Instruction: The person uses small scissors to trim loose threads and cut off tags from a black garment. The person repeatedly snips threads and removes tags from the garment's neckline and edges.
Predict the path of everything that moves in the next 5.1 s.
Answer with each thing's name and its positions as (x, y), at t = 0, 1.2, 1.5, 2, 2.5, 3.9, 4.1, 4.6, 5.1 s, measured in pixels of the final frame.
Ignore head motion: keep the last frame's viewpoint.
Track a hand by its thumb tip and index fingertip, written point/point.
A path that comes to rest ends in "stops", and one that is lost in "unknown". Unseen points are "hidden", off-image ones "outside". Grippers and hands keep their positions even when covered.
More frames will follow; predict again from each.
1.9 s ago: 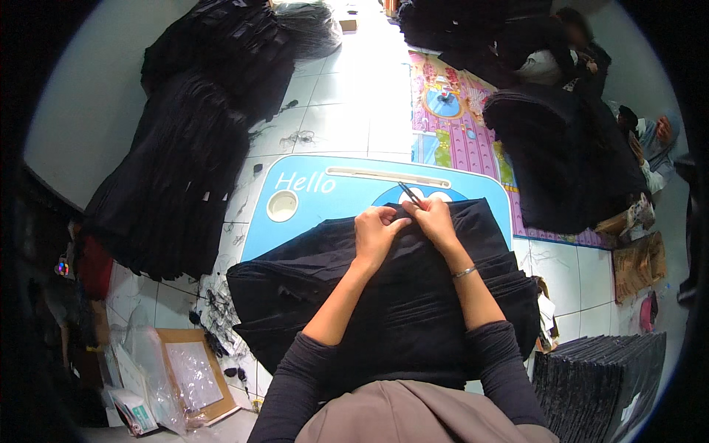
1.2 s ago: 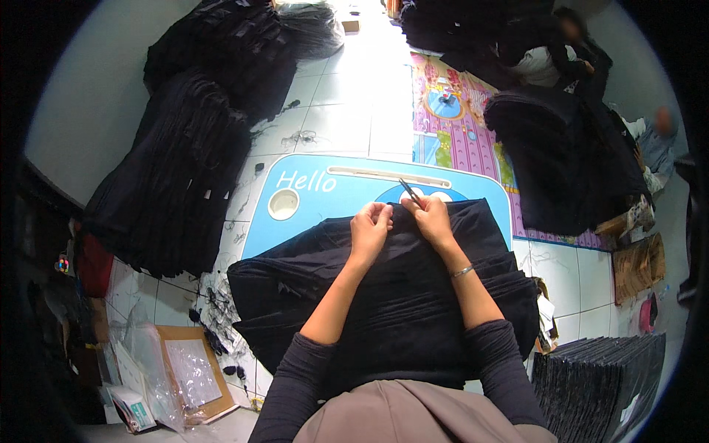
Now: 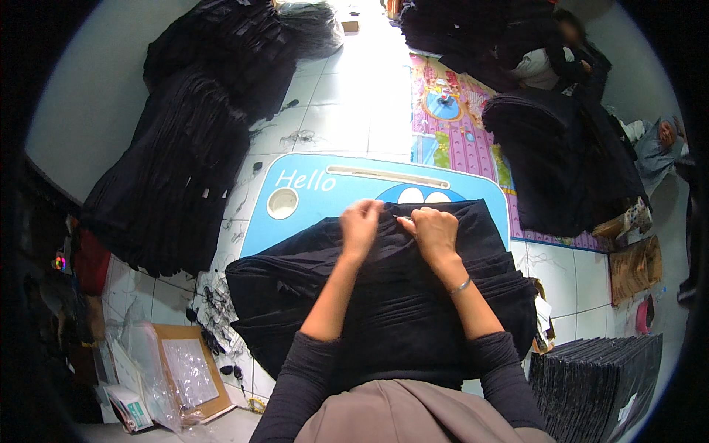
small thread scissors: (405, 219) (397, 206) (390, 227) (384, 224) (381, 226) (356, 214) (351, 215) (315, 240) (315, 242)
black T-shirt: (392, 236) (388, 237) (384, 240) (381, 242) (380, 244) (349, 243) (347, 244) (337, 256) (338, 255)
left hand: (378, 203)/(378, 208) (375, 223)/(374, 219) (371, 221)/(370, 219) (367, 220)/(367, 218) (369, 221)/(368, 218) (306, 236)/(296, 228) (305, 232)/(300, 226) (306, 243)/(302, 224) (306, 246)/(305, 227)
right hand: (398, 222)/(417, 225) (390, 205)/(409, 209) (384, 232)/(403, 233) (381, 229)/(400, 233) (376, 228)/(391, 232) (357, 220)/(361, 215) (353, 222)/(354, 213) (327, 243)/(321, 235) (320, 245)/(315, 237)

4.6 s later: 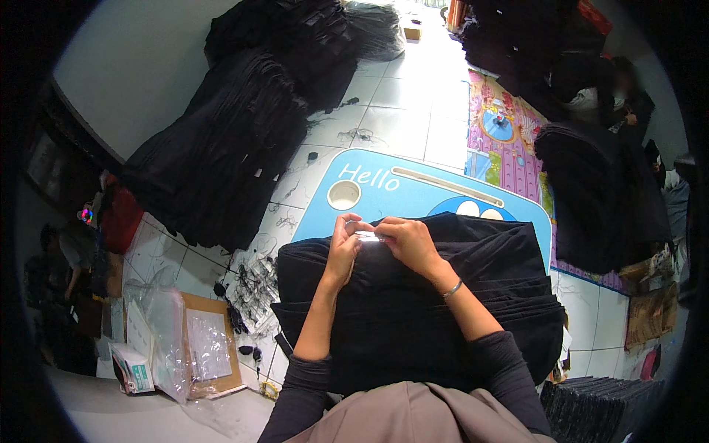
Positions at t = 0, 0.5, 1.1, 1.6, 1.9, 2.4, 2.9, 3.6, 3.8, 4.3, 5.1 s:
small thread scissors: (371, 236) (372, 238) (393, 209) (393, 234) (447, 214) (466, 256) (406, 265) (387, 265) (390, 261) (392, 258) (495, 265)
black T-shirt: (390, 255) (391, 255) (395, 249) (393, 251) (407, 243) (413, 263) (392, 266) (399, 285) (399, 280) (399, 276) (434, 273)
left hand: (361, 238)/(359, 218) (360, 241)/(362, 222) (369, 222)/(372, 225) (351, 215)/(361, 222) (348, 212)/(355, 219) (361, 258)/(351, 268) (369, 284)/(363, 303) (346, 271)/(349, 290) (331, 282)/(322, 298) (262, 199)/(259, 180) (387, 284)/(393, 269)
right hand: (382, 241)/(378, 232) (376, 242)/(372, 233) (381, 218)/(395, 217) (377, 237)/(396, 239) (440, 220)/(454, 213) (475, 256)/(474, 249) (390, 273)/(412, 263) (380, 273)/(402, 267) (384, 266)/(401, 262) (386, 266)/(402, 260) (488, 265)/(486, 257)

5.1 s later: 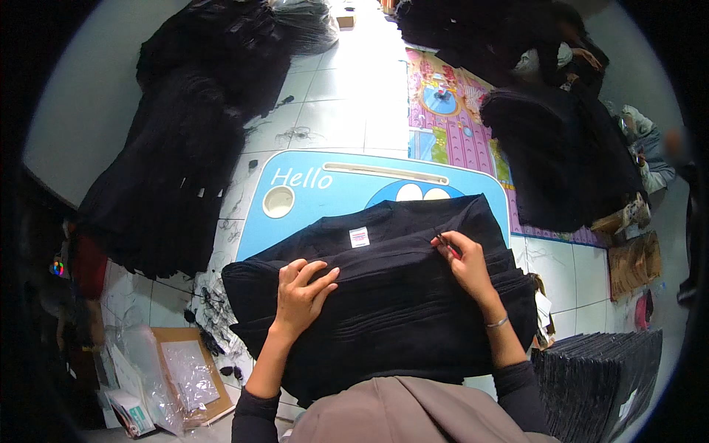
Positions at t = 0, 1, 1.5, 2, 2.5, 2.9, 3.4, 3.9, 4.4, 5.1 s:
small thread scissors: (449, 246) (395, 204) (396, 207) (382, 219) (384, 218) (387, 213) (418, 194) (416, 189) (407, 201) (394, 199)
left hand: (335, 285)/(338, 270) (370, 221)/(364, 215) (369, 217)/(367, 214) (368, 212)/(365, 210) (319, 198)/(316, 189) (340, 228)/(337, 223) (344, 229)/(338, 219) (392, 213)/(391, 209) (384, 206)/(384, 205) (304, 212)/(292, 189)
right hand: (440, 248)/(437, 239) (383, 204)/(403, 216) (387, 208)/(404, 216) (374, 219)/(394, 223) (375, 222)/(391, 219) (393, 217)/(401, 216) (408, 205)/(418, 216) (407, 199)/(407, 210) (402, 207)/(422, 207) (383, 205)/(401, 205)

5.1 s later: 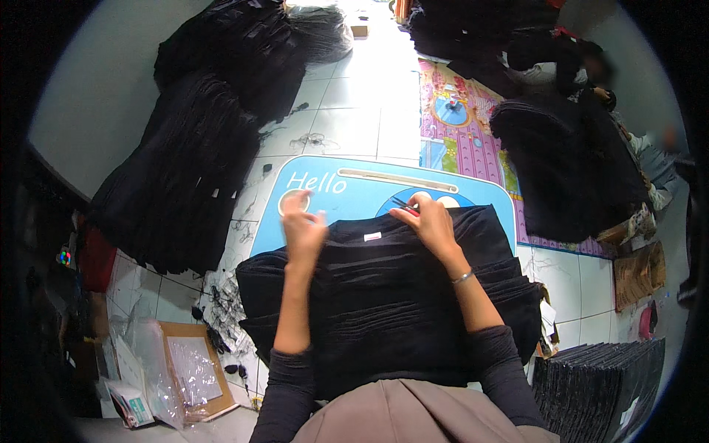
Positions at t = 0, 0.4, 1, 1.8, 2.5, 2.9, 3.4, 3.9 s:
small thread scissors: (405, 206) (387, 220) (341, 230) (340, 221) (340, 233) (399, 211) (414, 208) (384, 247)
black T-shirt: (390, 234) (378, 235) (352, 249) (350, 248) (350, 250) (377, 233) (378, 231) (362, 266)
left hand: (318, 216)/(307, 192) (317, 237)/(320, 223) (322, 227)/(317, 221) (332, 232)/(330, 228) (324, 228)/(325, 231) (226, 193)/(231, 195) (331, 234)/(326, 228) (322, 272)/(321, 261)
right hand: (395, 211)/(412, 212) (385, 223)/(397, 217) (336, 242)/(336, 227) (335, 227)/(347, 222) (331, 242)/(351, 240) (388, 212)/(406, 215) (418, 214)/(419, 206) (375, 261)/(396, 252)

